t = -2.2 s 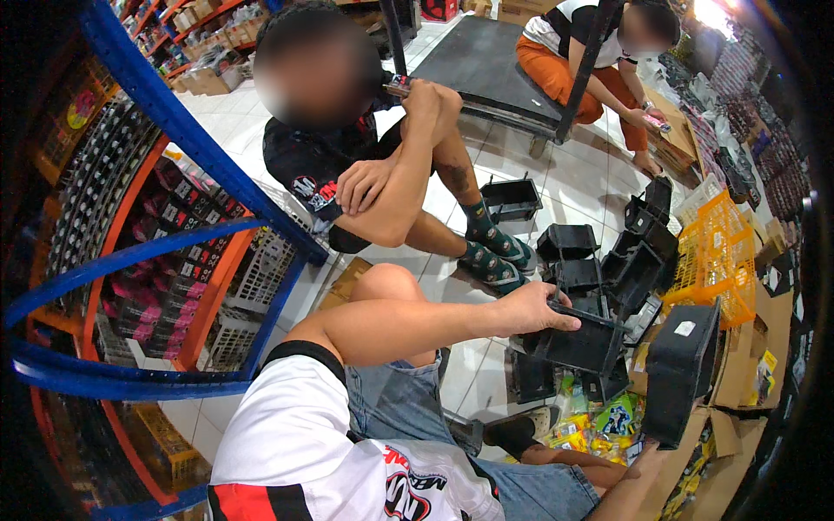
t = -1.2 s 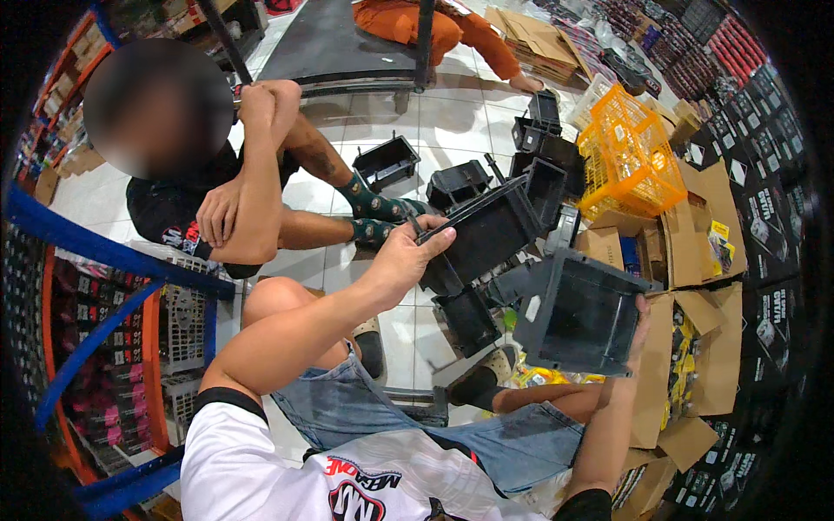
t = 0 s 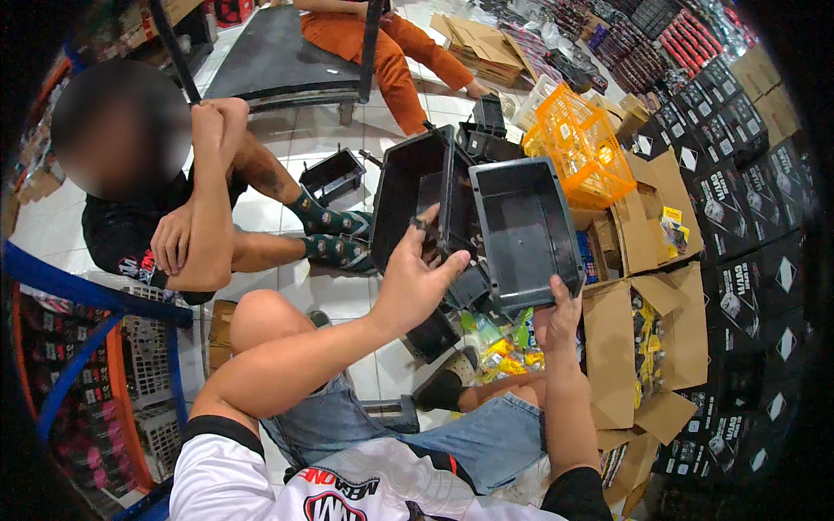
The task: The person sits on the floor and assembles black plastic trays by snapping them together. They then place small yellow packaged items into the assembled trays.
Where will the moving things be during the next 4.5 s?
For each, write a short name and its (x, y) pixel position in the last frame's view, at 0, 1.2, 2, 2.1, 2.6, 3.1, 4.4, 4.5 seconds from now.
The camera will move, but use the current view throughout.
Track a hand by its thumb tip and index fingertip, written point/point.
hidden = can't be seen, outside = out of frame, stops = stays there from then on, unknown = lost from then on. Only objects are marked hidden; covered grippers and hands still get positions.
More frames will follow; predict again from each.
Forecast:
black plastic tray: (420, 198) (460, 189) (448, 191) (445, 195) (454, 167) (466, 159) (469, 150) (468, 150)
black plastic tray: (525, 234) (550, 216) (565, 213) (567, 214) (596, 201) (594, 204) (589, 212) (589, 212)
left hand: (465, 255)/(445, 210) (463, 252)/(438, 192) (457, 250)/(454, 222) (455, 255)/(455, 219) (466, 271)/(486, 217) (461, 268)/(490, 222) stops
right hand: (553, 278)/(565, 255) (591, 270)/(566, 251) (602, 270)/(573, 249) (605, 273)/(579, 249) (600, 296)/(593, 251) (587, 318)/(584, 255) (558, 324)/(587, 272) (558, 324)/(588, 272)

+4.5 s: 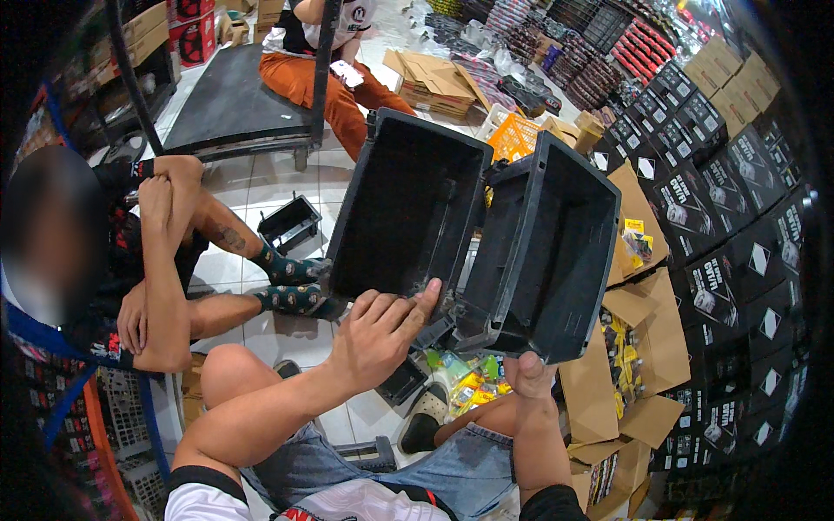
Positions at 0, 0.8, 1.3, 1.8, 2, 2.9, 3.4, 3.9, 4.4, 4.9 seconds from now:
black plastic tray: (408, 208) (360, 256) (304, 372) (305, 379) (307, 377) (284, 376) (285, 379) (287, 378) (286, 373) (280, 345)
black plastic tray: (541, 250) (463, 263) (348, 346) (353, 364) (353, 364) (332, 367) (330, 371) (333, 374) (333, 373) (323, 368)
black plastic tray: (401, 380) (401, 380) (401, 380) (401, 380) (401, 380) (401, 380) (401, 380) (401, 380) (401, 380) (382, 400)
left hand: (406, 324)/(434, 285) (376, 337)/(388, 297) (334, 405)/(327, 382) (335, 369)/(311, 370) (341, 368)/(316, 367) (317, 360)/(297, 369) (324, 366)/(295, 369) (315, 372)/(309, 376) (313, 375)/(302, 369) (303, 358)/(297, 348)
right hand: (516, 367)/(545, 307) (467, 323)/(469, 296) (365, 376)/(383, 357) (369, 393)/(374, 376) (370, 395)/(374, 376) (352, 384)/(361, 386) (351, 386)/(359, 387) (349, 386)/(359, 384) (384, 369)/(367, 391) (399, 396)/(394, 400)

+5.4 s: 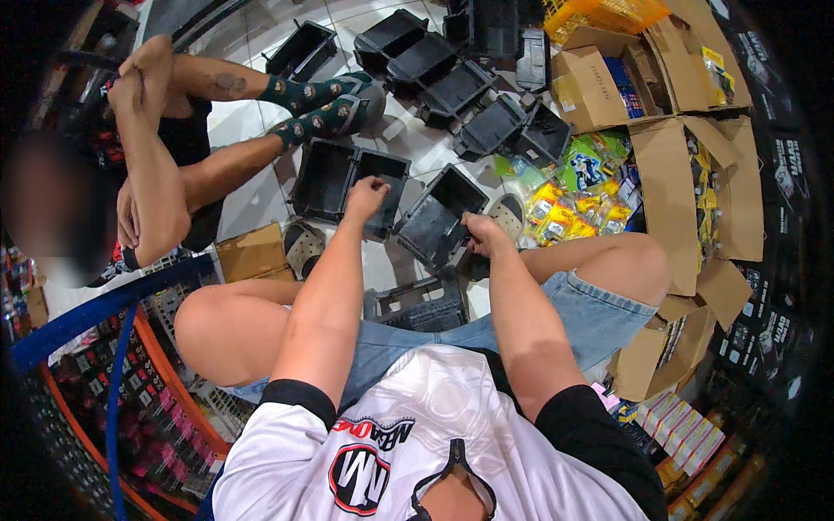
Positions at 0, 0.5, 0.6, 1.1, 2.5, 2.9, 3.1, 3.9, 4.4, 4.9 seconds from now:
black plastic tray: (323, 180) (323, 181) (324, 182) (324, 181) (320, 185) (321, 185) (320, 184) (320, 185) (337, 198) (340, 200)
black plastic tray: (377, 190) (375, 191) (376, 191) (378, 190) (377, 188) (379, 188) (376, 190) (377, 188) (395, 199) (396, 202)
black plastic tray: (440, 216) (435, 209) (436, 207) (434, 207) (425, 196) (426, 194) (427, 195) (432, 195) (443, 194) (450, 194)
left hand: (387, 186)/(381, 184) (392, 207)/(391, 200) (394, 207)/(394, 200) (397, 209)/(397, 201) (415, 196)/(398, 194) (416, 196)/(396, 181) (413, 195)/(395, 181) (420, 193)/(396, 183) (387, 181)/(379, 185) (370, 189)/(357, 193)
right hand: (461, 218)/(464, 225) (451, 208)/(455, 217) (451, 206)/(456, 216) (454, 206)/(458, 212) (451, 191)/(463, 196) (453, 191)/(460, 193) (451, 195)/(461, 195) (448, 191)/(477, 187) (430, 190)/(445, 180) (424, 191)/(437, 175)

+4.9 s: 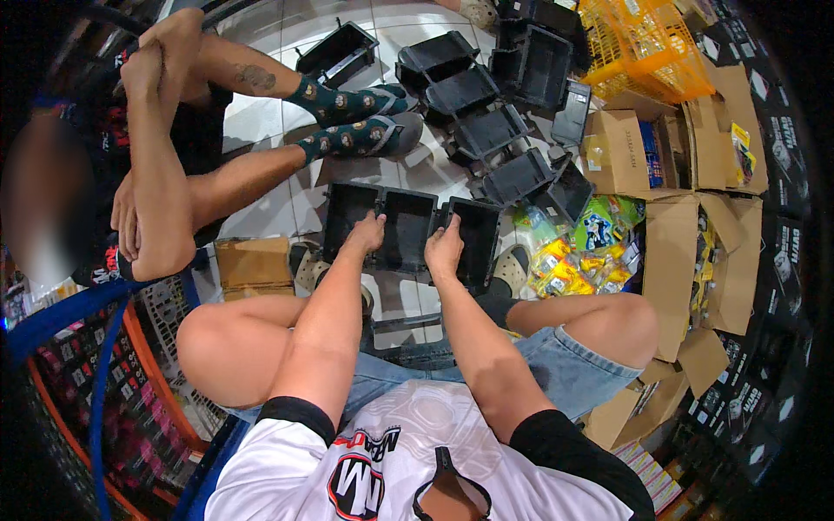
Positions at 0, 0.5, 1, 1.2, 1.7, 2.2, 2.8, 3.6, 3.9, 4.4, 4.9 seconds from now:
black plastic tray: (352, 221) (356, 225) (353, 227) (350, 225) (357, 228) (357, 230) (352, 217) (391, 224) stops
black plastic tray: (407, 231) (411, 230) (408, 235) (404, 236) (409, 249) (405, 251) (400, 230) (434, 227) stops
black plastic tray: (468, 242) (471, 237) (466, 243) (463, 246) (466, 266) (462, 266) (483, 230) stops
left hand: (383, 214)/(368, 214) (386, 218)/(376, 209) (383, 221)/(373, 218) (381, 222)/(370, 220) (392, 232)/(379, 227) (388, 232)/(377, 224) (379, 216)/(369, 215) (386, 228)/(373, 212) (412, 243)/(399, 222) (399, 253)/(393, 236) (406, 257)/(404, 238)
right hand: (440, 230)/(455, 216) (439, 220)/(452, 211) (434, 213)/(450, 215) (433, 220)/(444, 222) (459, 216)/(450, 238) (452, 218)/(447, 237) (560, 152)/(560, 174) (552, 288)/(557, 299) (555, 283)/(571, 283) (520, 314)/(538, 319) (516, 309)/(524, 305)

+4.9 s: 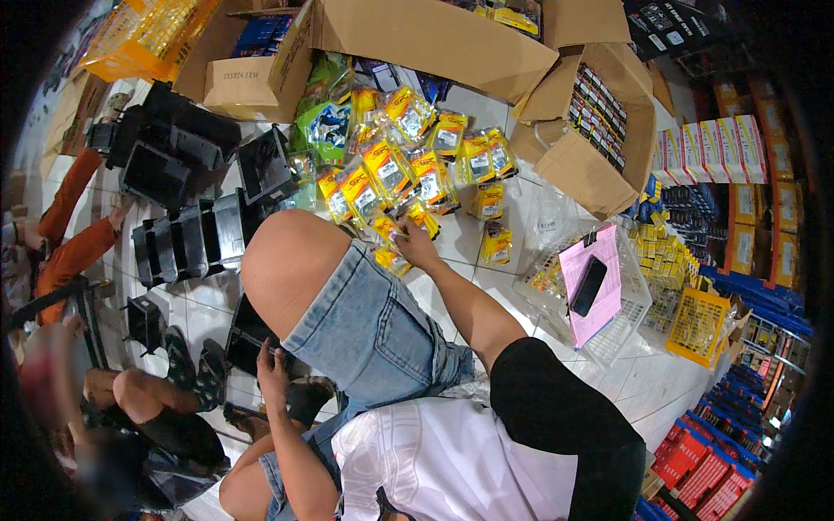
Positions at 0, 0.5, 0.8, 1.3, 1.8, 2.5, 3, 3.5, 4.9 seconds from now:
small yellow packet: (420, 219) (434, 233) (406, 230) (415, 255) stops
yellow GPC packet: (387, 169) (387, 169) (387, 169) (384, 167) (374, 169) (300, 208) (277, 216) (282, 217) (292, 278)
yellow GPC packet: hidden hidden hidden hidden hidden (289, 230) (259, 238) (251, 240) (281, 320)
left hand: (276, 349)/(268, 339) (288, 348)/(280, 339) (292, 355)/(281, 346) (301, 361)/(294, 350) (303, 353)/(296, 343) (297, 225)/(313, 219) (289, 243)/(287, 229) (271, 252)/(279, 234) (303, 331)/(300, 325)
right hand: (394, 240)/(399, 225) (436, 239)/(423, 221) (394, 247)/(395, 233) (397, 179)/(411, 166) (386, 182)/(404, 157) (335, 210)/(333, 203) (305, 212)/(304, 207) (302, 214)/(300, 203) (347, 233)/(352, 208)

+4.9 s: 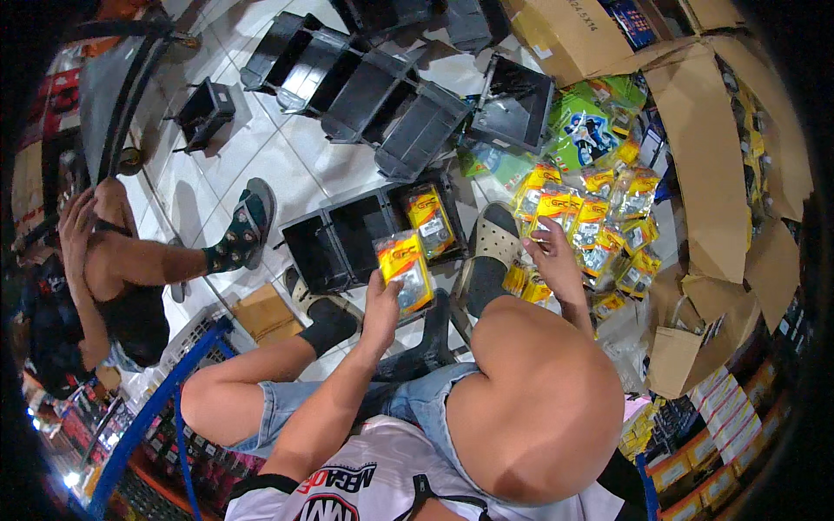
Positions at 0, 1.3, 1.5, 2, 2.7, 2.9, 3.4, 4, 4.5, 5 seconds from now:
yellow GPC packet: (404, 274) (455, 215) (454, 215) (442, 211) (442, 211) hidden hidden hidden hidden hidden
yellow GPC packet: (553, 215) (542, 217) (542, 217) (531, 219) (459, 241) (421, 230) (426, 212) (427, 213) (427, 213) (422, 219)
yellow GPC packet: (532, 193) (532, 193) (532, 193) (532, 193) (532, 193) (532, 193) (532, 193) (541, 195) (470, 254) (363, 314)
left hand: (399, 281)/(396, 268) (438, 251)/(434, 205) (439, 249)/(434, 205) (448, 277)/(451, 259) (459, 263)/(451, 244) (425, 253)/(405, 232) (424, 246)/(418, 200) (445, 255)/(440, 217) (465, 287)/(458, 256) (385, 333)/(375, 314)
right hand: (524, 242)/(539, 219) (557, 224)/(563, 221) (556, 222)/(560, 222) (541, 223)/(549, 224) (495, 251)/(495, 243) (512, 251)/(515, 243) (545, 215)/(551, 208) (528, 203)/(546, 203) (493, 261)/(485, 243) (422, 226)/(433, 183)

